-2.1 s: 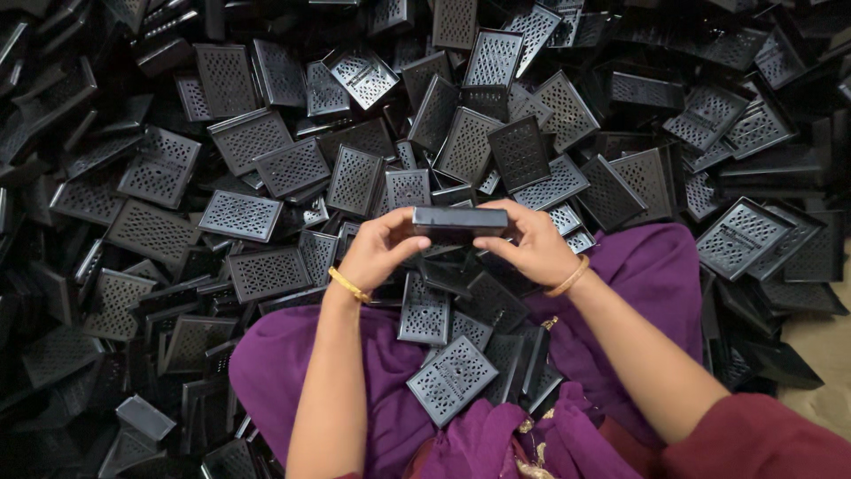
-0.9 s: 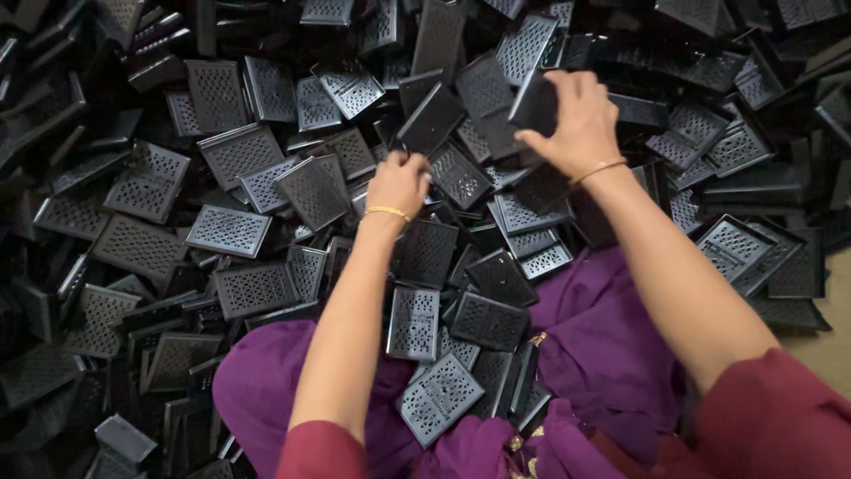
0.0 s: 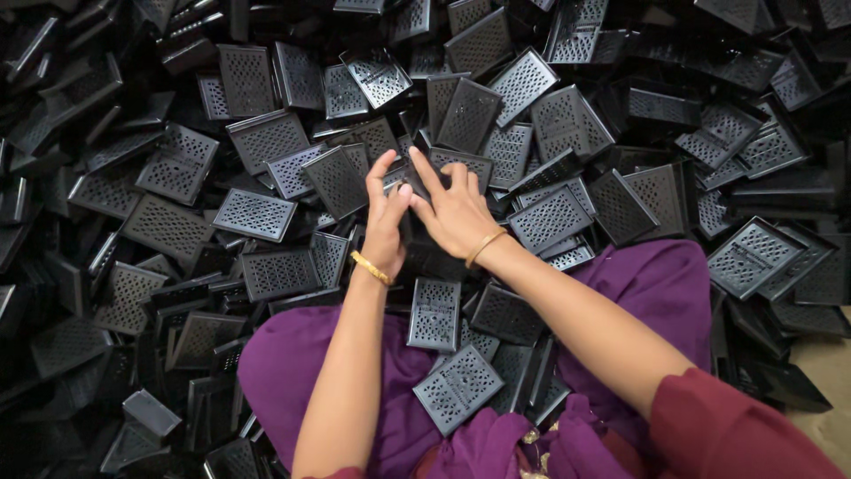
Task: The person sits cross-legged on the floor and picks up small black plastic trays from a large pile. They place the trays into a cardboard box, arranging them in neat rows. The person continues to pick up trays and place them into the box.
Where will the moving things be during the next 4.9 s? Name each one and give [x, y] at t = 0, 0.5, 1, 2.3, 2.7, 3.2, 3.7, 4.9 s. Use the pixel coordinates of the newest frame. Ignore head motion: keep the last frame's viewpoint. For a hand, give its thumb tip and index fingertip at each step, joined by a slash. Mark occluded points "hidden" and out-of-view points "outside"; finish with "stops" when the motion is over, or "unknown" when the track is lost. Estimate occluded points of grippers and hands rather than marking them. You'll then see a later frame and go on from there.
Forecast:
smartphone in gold case: hidden hidden hidden outside [758, 35] outside outside hidden
black perforated plastic case: [404, 184] [386, 193] [425, 210] [494, 212] [521, 214] [552, 216] [547, 216] hidden
left hand: [405, 191]/[390, 154] [414, 210]/[367, 143] [434, 251]/[400, 161] outside/[5, 3] [702, 14]/[783, 40] [806, 32]/outside [806, 29]/outside outside
right hand: [415, 203]/[417, 150] [445, 161]/[467, 100] [430, 252]/[429, 174] [487, 241]/[487, 186] [489, 256]/[496, 207] [489, 258]/[490, 208] [487, 255]/[486, 206] [492, 250]/[492, 203]

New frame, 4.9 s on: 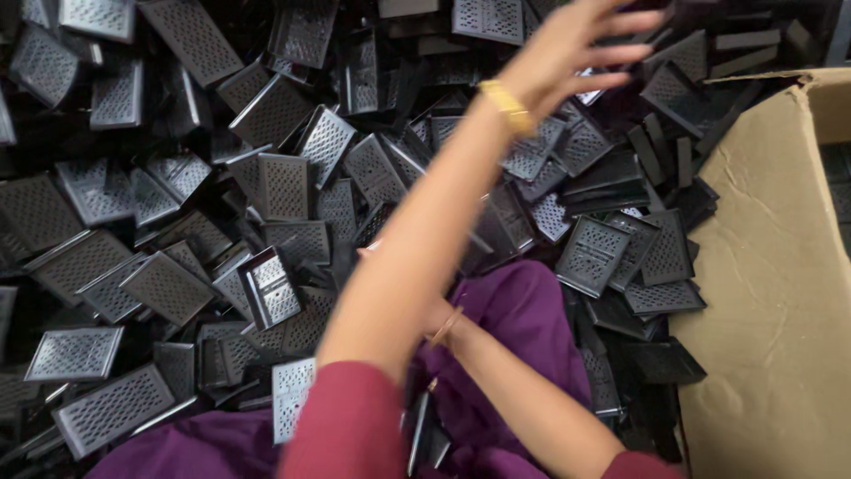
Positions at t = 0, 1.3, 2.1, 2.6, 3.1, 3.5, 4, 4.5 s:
black perforated plastic case: hidden [263, 327] [382, 453] stops
black perforated plastic tray: [270, 287] [270, 287] [254, 281] [259, 293] [282, 327] [280, 313] [279, 315] [299, 297]
black perforated plastic tray: hidden hidden [340, 250] [302, 235] [315, 295] [325, 276] [327, 294] [316, 288]
left hand: outside [269, 289]/[287, 266] [251, 285]/[202, 250] [237, 293]/[224, 269] [262, 315]/[285, 273] [289, 327]/[280, 270] [309, 343]/[284, 275] [294, 318]/[276, 268]
right hand: [358, 304]/[357, 250] [332, 315]/[308, 280] [344, 255]/[339, 229] [307, 218]/[303, 186] [283, 311]/[294, 255] [309, 325]/[297, 251] [332, 346]/[285, 274] [303, 346]/[270, 249]

